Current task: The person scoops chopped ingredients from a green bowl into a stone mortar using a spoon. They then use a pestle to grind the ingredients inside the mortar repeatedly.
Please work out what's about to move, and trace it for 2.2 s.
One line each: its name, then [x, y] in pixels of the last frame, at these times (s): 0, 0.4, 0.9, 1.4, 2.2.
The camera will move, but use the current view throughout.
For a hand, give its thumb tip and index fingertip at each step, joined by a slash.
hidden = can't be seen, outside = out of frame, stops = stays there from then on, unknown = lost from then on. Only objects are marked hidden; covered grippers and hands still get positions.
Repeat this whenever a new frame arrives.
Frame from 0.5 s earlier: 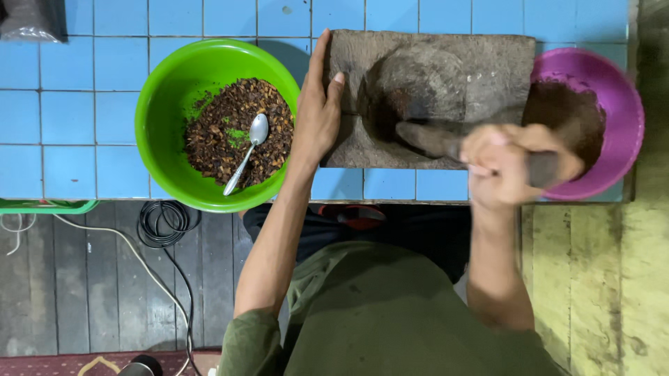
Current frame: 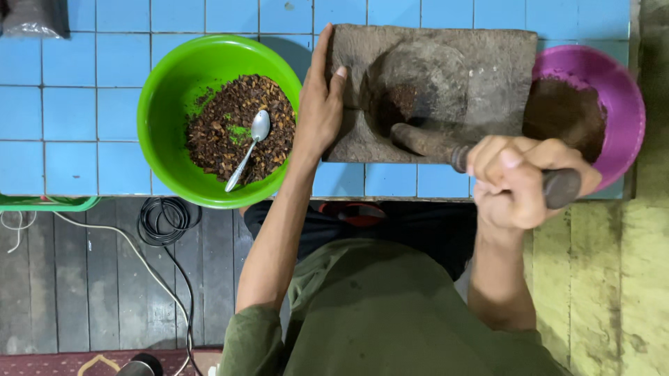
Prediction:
long dark pestle: [481, 162] [475, 138] [463, 134] [479, 131] [510, 132]
right hand: [507, 157]/[523, 176] [493, 119]/[489, 154] [473, 126]/[475, 145] [512, 113]/[508, 142] [564, 108]/[552, 142]

